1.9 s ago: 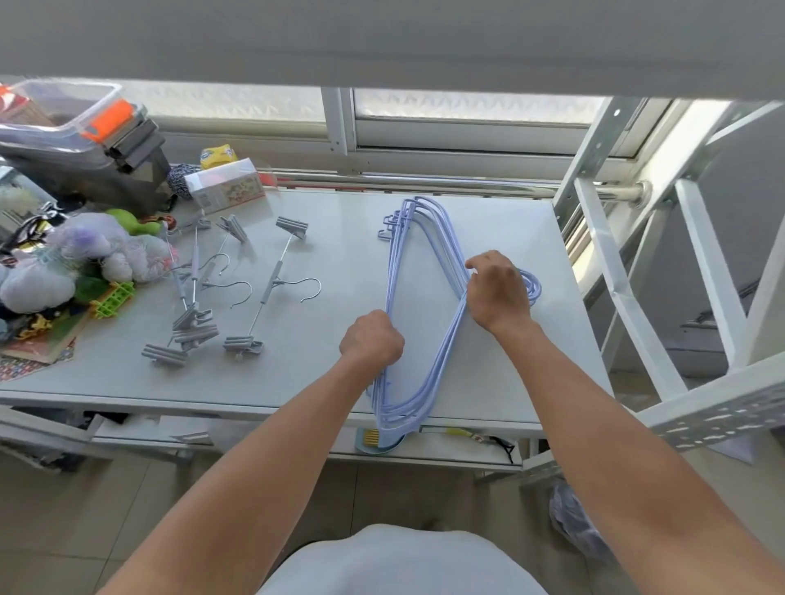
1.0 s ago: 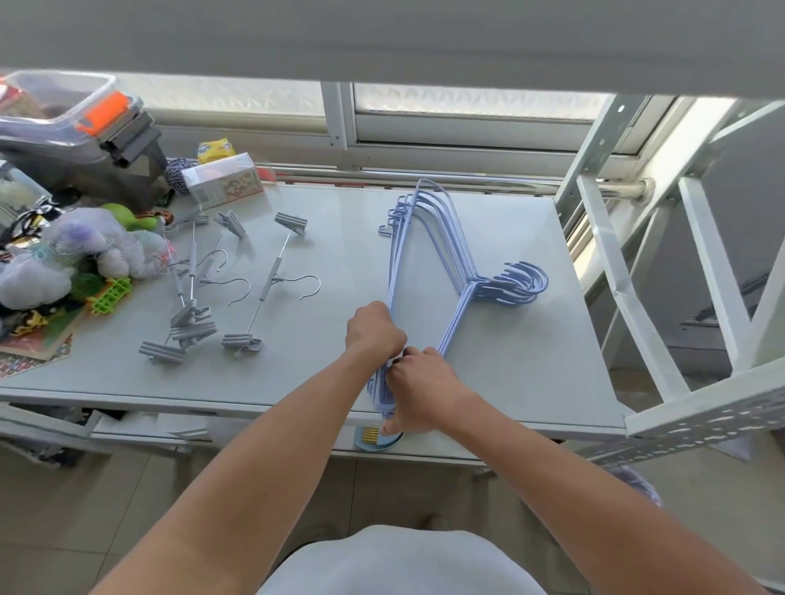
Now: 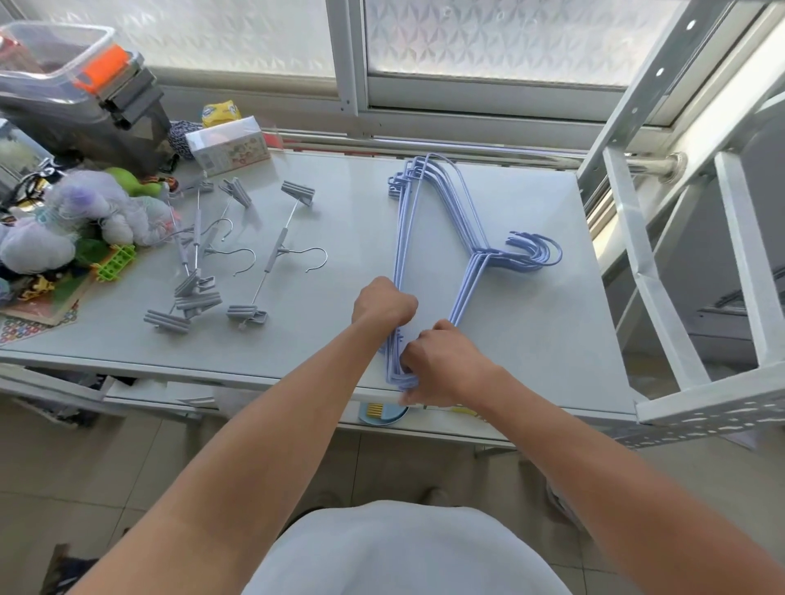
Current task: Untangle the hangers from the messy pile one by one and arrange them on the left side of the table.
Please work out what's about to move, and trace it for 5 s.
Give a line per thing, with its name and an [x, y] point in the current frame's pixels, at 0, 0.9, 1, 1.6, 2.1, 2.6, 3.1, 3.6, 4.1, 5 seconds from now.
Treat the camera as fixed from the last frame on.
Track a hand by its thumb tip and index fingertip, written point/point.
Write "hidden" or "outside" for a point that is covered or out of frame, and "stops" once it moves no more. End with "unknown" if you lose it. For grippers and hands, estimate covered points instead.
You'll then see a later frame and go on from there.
right hand: [397, 391]/[422, 377] [446, 306]/[469, 312] [450, 317]/[462, 313] [471, 263]/[492, 276] [497, 260]/[498, 254] [498, 258]/[496, 247] [509, 259]/[501, 254] [525, 263]/[513, 257] [500, 265]/[494, 254] [462, 306]/[459, 307]

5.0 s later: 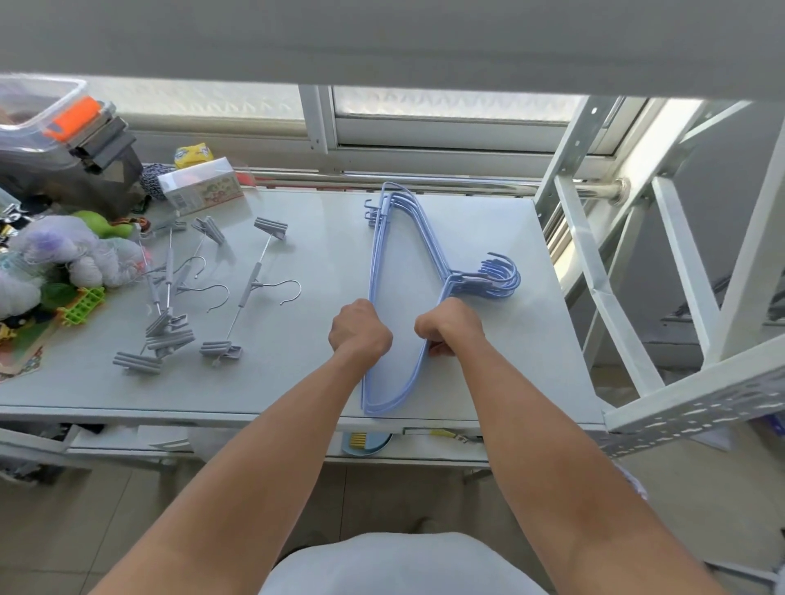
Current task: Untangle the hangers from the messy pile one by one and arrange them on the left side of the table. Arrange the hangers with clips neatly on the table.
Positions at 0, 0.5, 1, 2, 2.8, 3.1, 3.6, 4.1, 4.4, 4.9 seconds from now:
stack of blue hangers: [415, 286] [426, 280] [428, 280] [441, 277] stops
gray metal clip hanger: [250, 285] [250, 285] [250, 285] [250, 285] [259, 294] [259, 296] [271, 290] stops
gray metal clip hanger: [169, 269] [169, 269] [169, 269] [169, 269] [169, 269] [169, 269] [169, 269] [169, 269] [169, 269] [192, 253]
left hand: [369, 339]/[369, 326] [384, 331]/[382, 321] [384, 334]/[386, 324] [302, 285]/[286, 283] [256, 350]/[256, 314] [281, 352]/[280, 321] [286, 343]/[279, 303] [254, 334]/[250, 315] [173, 299]/[159, 297] [173, 308]/[181, 295]
right hand: [433, 329]/[432, 330] [440, 326]/[440, 328] [439, 326]/[443, 330] [391, 273]/[410, 288] [279, 311]/[294, 290] [284, 289]/[278, 302] [290, 298]/[297, 283] [306, 305]/[316, 279] [293, 298]/[305, 271] [221, 264]/[220, 275]

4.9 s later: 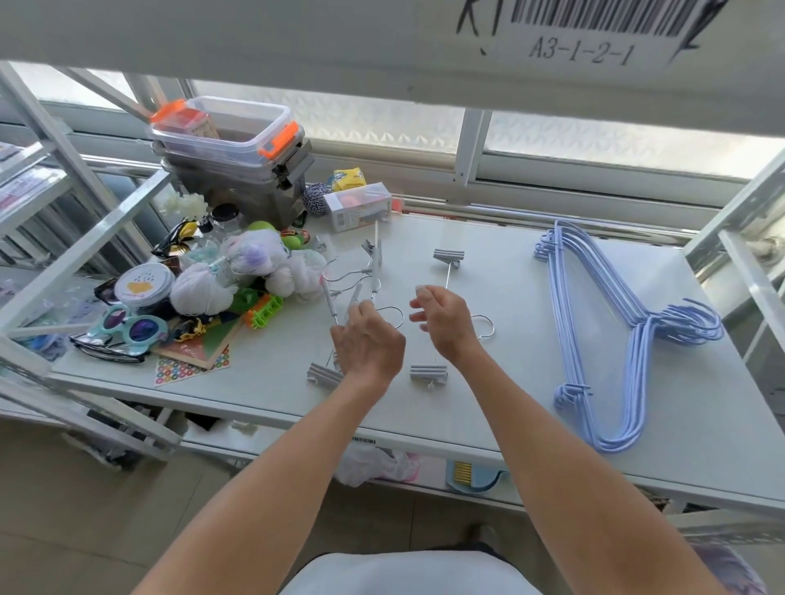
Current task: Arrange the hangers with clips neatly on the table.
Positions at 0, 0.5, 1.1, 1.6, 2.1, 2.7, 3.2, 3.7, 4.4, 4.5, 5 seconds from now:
gray metal clip hanger: [443, 312] [443, 312] [443, 312] [443, 312] [443, 312] [443, 312] [443, 312] [443, 312] [463, 306] stops
gray metal clip hanger: [374, 272] [395, 293] [398, 297] [381, 295] [396, 295] [411, 267] [404, 298] [426, 306] [414, 304] stops
green and orange plastic toy: [264, 312] [264, 312] [264, 312] [264, 312] [255, 313] [246, 315] stops
left hand: [371, 324]/[371, 312] [393, 314]/[398, 321] [346, 299]/[351, 301] [343, 304]/[343, 296] [306, 282]/[298, 284] [413, 284]/[420, 302] [402, 315]/[403, 323] [429, 323]/[421, 335] [423, 332]/[417, 314] [421, 333]/[415, 315] [431, 337]/[419, 325]
right hand: [420, 287]/[411, 297] [389, 311]/[390, 311] [400, 320]/[397, 318] [380, 320]/[378, 325] [405, 325]/[398, 324] [410, 299]/[396, 305] [442, 331]/[448, 341] [457, 336]/[457, 345] [466, 336]/[463, 340] [467, 340]/[462, 336] [467, 323]/[467, 321]

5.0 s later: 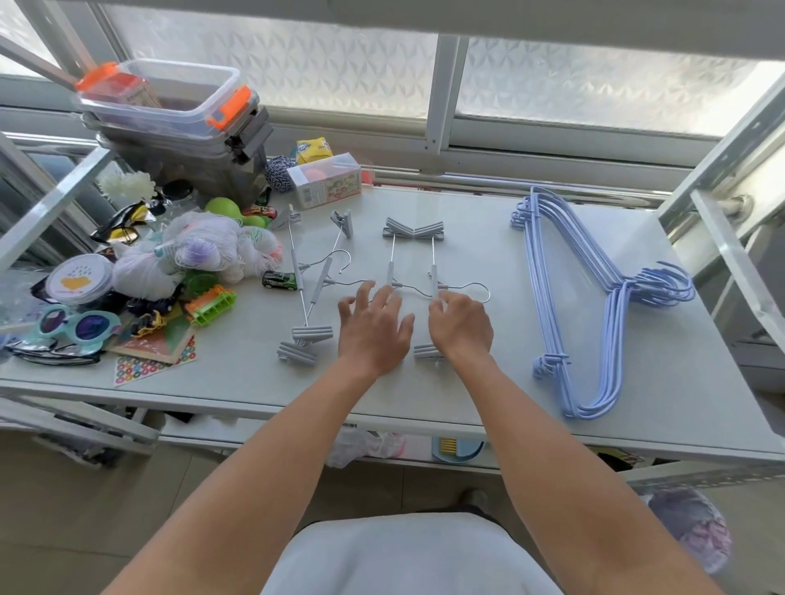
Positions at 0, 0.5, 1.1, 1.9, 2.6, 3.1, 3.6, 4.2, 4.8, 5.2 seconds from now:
gray metal clip hanger: [434, 283] [433, 291] [483, 215] [427, 286] stops
gray metal clip hanger: [321, 281] [321, 281] [321, 281] [321, 281] [321, 281] [321, 281] [321, 281] [329, 283] [352, 265] [344, 209]
left hand: [408, 316]/[395, 304] [433, 333]/[426, 329] [412, 254]/[420, 260] [428, 318]/[423, 312] [437, 314]/[421, 296] [392, 315]/[387, 286] [345, 280]/[340, 267] [320, 299]/[316, 302] [296, 291]/[302, 282] [292, 226]/[309, 262]
right hand: [444, 299]/[444, 297] [461, 295]/[466, 295] [469, 214]/[468, 221] [457, 289]/[476, 272] [452, 297]/[478, 282] [428, 304]/[439, 319] [424, 297]/[431, 301] [371, 295]/[382, 287] [403, 272]/[393, 272] [401, 222]/[393, 223]

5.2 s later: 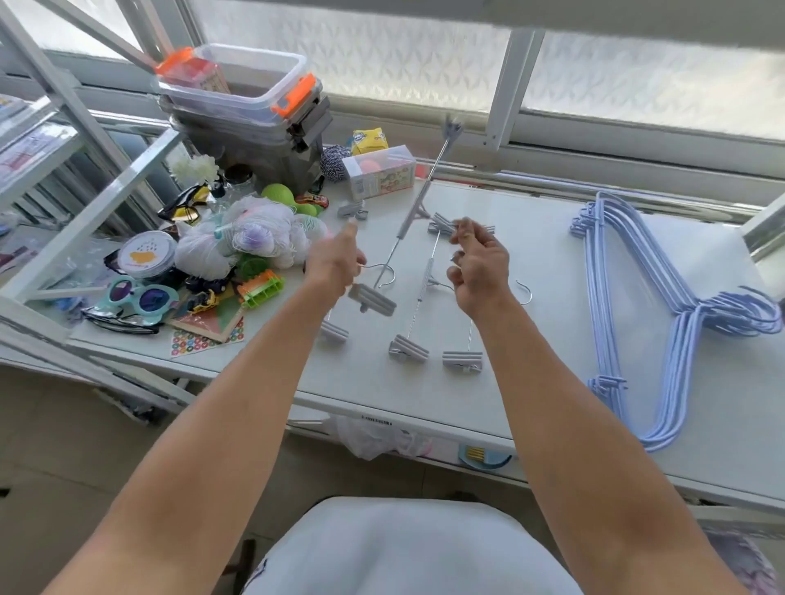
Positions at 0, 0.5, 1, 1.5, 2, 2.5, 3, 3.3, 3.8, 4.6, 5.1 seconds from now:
gray metal clip hanger: [413, 212] [376, 216] [368, 275] [394, 281] [400, 282] stops
gray metal clip hanger: [343, 261] [347, 268] [347, 268] [347, 268] [347, 268] [347, 268] [347, 268] [347, 268] [347, 268] [364, 266] [365, 270]
left hand: [352, 224]/[366, 262] [362, 200]/[392, 230] [369, 293]/[374, 287] [397, 304]/[388, 279] [386, 300]/[384, 305] [392, 308]/[399, 282] [398, 299]/[401, 274] [395, 305]/[399, 288] [394, 301]/[394, 304] [349, 302]/[356, 278] [349, 304]/[360, 279]
right hand: [462, 227]/[454, 228] [421, 246]/[416, 239] [406, 293]/[406, 281] [434, 315]/[432, 312] [434, 312]/[432, 306] [437, 312]/[440, 302] [434, 311]/[440, 307] [434, 319]/[437, 322] [482, 312]/[479, 317] [468, 293]/[485, 288] [449, 292]/[456, 287]

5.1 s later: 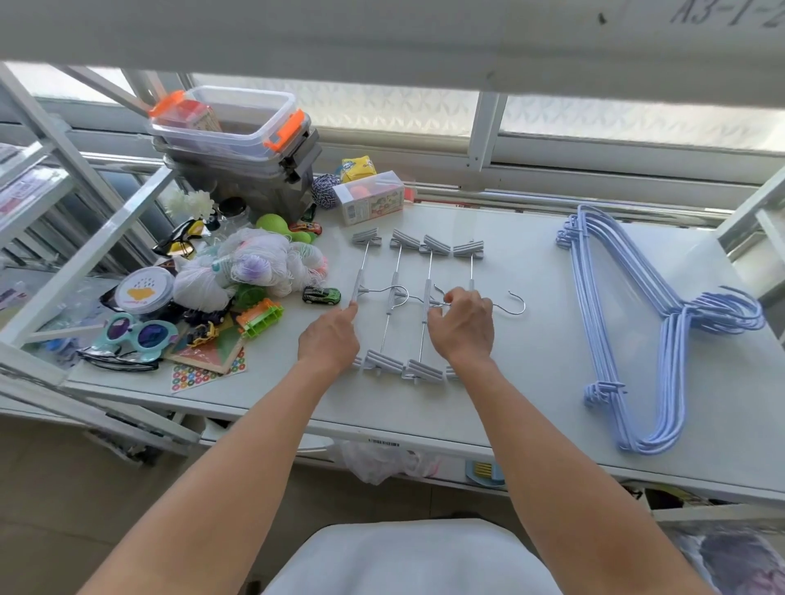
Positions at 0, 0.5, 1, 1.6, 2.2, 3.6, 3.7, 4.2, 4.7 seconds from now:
gray metal clip hanger: [357, 288] [364, 288] [365, 289] [365, 289] [362, 288] [367, 277] [364, 278] [351, 285] [331, 274]
left hand: [343, 323]/[352, 297] [351, 320]/[357, 296] [400, 321]/[396, 307] [432, 336]/[433, 331] [362, 315]/[352, 309] [366, 270]/[370, 295] [363, 279]/[366, 297] [360, 317]/[347, 297] [313, 313]/[319, 293]
right hand: [441, 305]/[448, 300] [461, 310]/[475, 303] [472, 317]/[473, 309] [473, 318]/[473, 315] [473, 319]/[473, 317] [356, 282]/[359, 290] [349, 281]/[350, 297] [398, 289]/[388, 304] [453, 305]/[463, 303]

